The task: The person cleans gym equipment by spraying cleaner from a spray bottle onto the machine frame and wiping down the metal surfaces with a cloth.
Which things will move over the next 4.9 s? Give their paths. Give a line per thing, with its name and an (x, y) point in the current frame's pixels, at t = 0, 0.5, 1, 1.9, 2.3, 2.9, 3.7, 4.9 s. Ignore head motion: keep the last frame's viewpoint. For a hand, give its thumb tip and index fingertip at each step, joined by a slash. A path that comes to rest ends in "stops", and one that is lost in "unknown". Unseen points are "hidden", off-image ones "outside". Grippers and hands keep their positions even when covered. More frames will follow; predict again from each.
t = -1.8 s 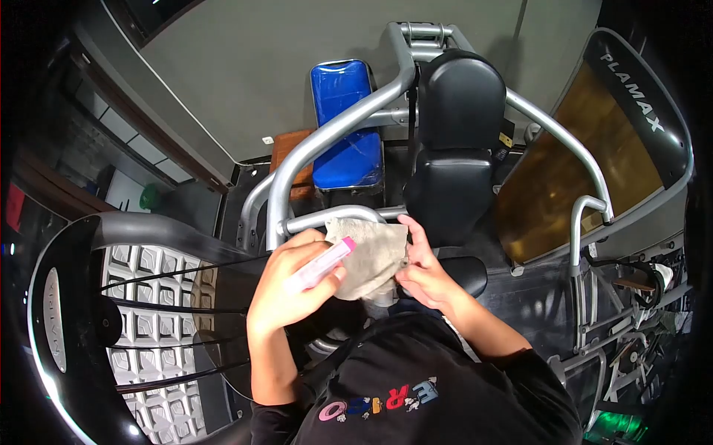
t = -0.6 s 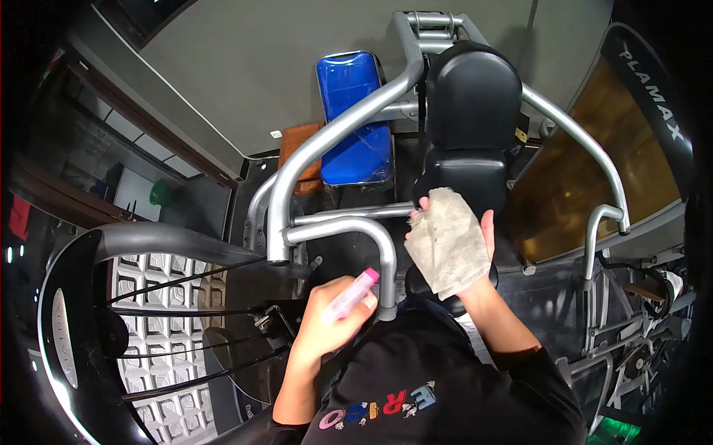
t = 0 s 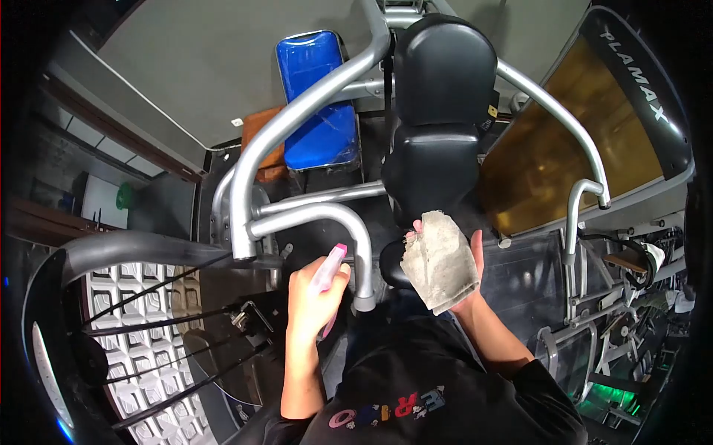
clear spray bottle with pink nozzle: (329, 276) (350, 299) (360, 343) (353, 350) (344, 345) (327, 339) (341, 353) (343, 356)
beige cleaning cloth: (440, 261) (460, 266) (445, 279) (343, 228) (338, 232) (343, 233) (408, 286) (440, 224)
left hand: (343, 270)/(339, 273) (363, 291)/(354, 305) (372, 332)/(368, 334) (367, 350)/(357, 349) (358, 346)/(349, 348) (334, 330)/(334, 318) (351, 344)/(348, 323) (358, 358)/(359, 356)
right hand: (481, 228)/(430, 217) (485, 227)/(442, 231) (463, 235)/(423, 248) (341, 235)/(323, 205) (337, 239)/(338, 193) (350, 279)/(351, 234) (429, 273)/(408, 267) (459, 207)/(440, 197)

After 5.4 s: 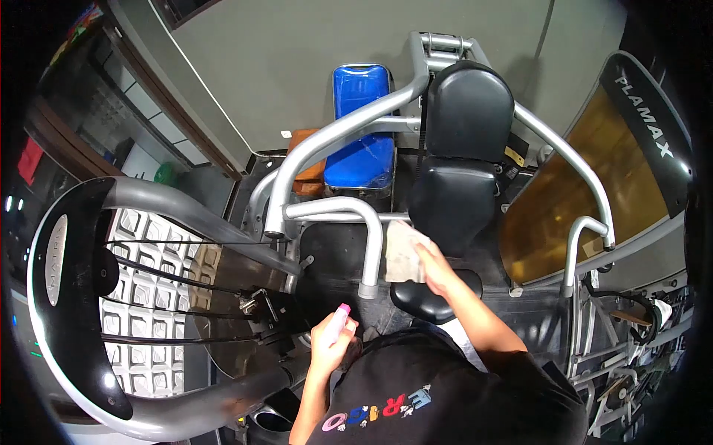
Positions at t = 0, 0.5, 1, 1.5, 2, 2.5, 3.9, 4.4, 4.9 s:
clear spray bottle with pink nozzle: (338, 326) (339, 328) (342, 323) (333, 326) (326, 318) (335, 311) (338, 330) (364, 365) (324, 364)
beige cleaning cloth: (404, 251) (399, 272) (373, 271) (365, 163) (363, 257) (365, 241) (373, 267) (355, 283) (370, 347)
left hand: (352, 326)/(351, 324) (353, 328)/(353, 326) (354, 325)/(356, 322) (345, 327)/(346, 327) (338, 319)/(340, 320) (347, 314)/(349, 311) (351, 330)/(351, 328) (377, 362)/(372, 366) (342, 366)/(339, 359)
right hand: (410, 242)/(398, 226) (404, 251)/(395, 242) (382, 250)/(372, 255) (366, 192)/(359, 179) (381, 243)/(370, 239) (383, 232)/(379, 217) (352, 305)/(354, 299) (348, 315)/(353, 309) (357, 320)/(344, 326)

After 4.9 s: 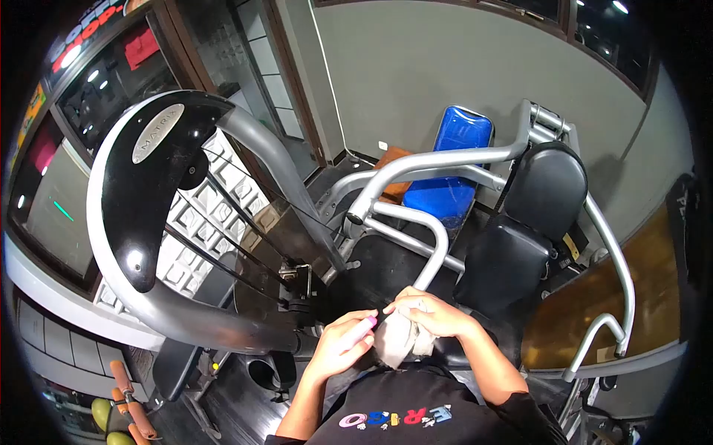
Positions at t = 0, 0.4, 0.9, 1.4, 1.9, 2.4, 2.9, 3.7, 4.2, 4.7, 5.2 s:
clear spray bottle with pink nozzle: (355, 334) (358, 337) (339, 336) (344, 328) (358, 314) (331, 311) (328, 317) (397, 330) (398, 353) (375, 366) (355, 347)
beige cleaning cloth: (401, 336) (376, 325) (370, 329) (372, 310) (379, 309) (396, 299) (407, 304) (434, 337) (432, 324) (430, 338) (399, 350)
left hand: (370, 341)/(370, 335) (369, 347)/(371, 337) (349, 346)/(346, 341) (368, 335)/(364, 321) (380, 317)/(375, 303) (350, 314)/(350, 301) (355, 329)/(346, 317) (421, 329)/(415, 322) (414, 358)/(413, 341) (400, 355)/(393, 344) (383, 345)/(375, 343)
right hand: (403, 308)/(388, 310) (384, 314)/(364, 275) (382, 336)/(378, 309) (375, 332)/(378, 288) (389, 331)/(379, 296) (442, 278)/(427, 276) (447, 280)/(440, 260) (427, 316)/(421, 302) (437, 332)/(430, 295) (446, 323)/(431, 277) (420, 323)/(375, 328)

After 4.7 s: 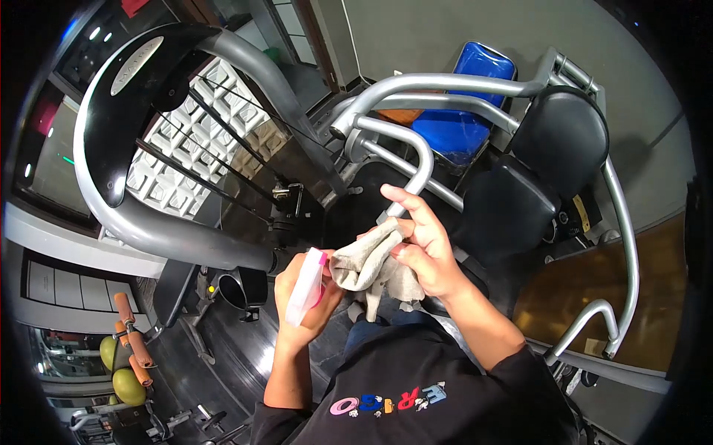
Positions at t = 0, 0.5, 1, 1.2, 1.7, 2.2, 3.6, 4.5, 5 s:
clear spray bottle with pink nozzle: (308, 287) (284, 260) (240, 278) (238, 285) (267, 279) (229, 281) (205, 295) (208, 303) (206, 315)
beige cleaning cloth: (374, 265) (341, 274) (305, 269) (295, 267) (300, 283) (273, 290) (241, 275) (253, 262) (271, 203)
left hand: (340, 280)/(330, 265) (317, 263)/(307, 258) (271, 279)/(261, 270) (271, 289)/(258, 272) (285, 282)/(279, 273) (247, 286)/(241, 279) (214, 306)/(212, 281) (207, 290)/(210, 283) (198, 304)/(211, 300)
right hand: (394, 250)/(383, 191) (372, 246)/(326, 247) (315, 276)/(323, 259) (308, 264)/(317, 263) (302, 240)/(296, 254) (286, 288)/(277, 280) (252, 302)/(241, 291) (255, 254)/(245, 255) (273, 187)/(266, 183)

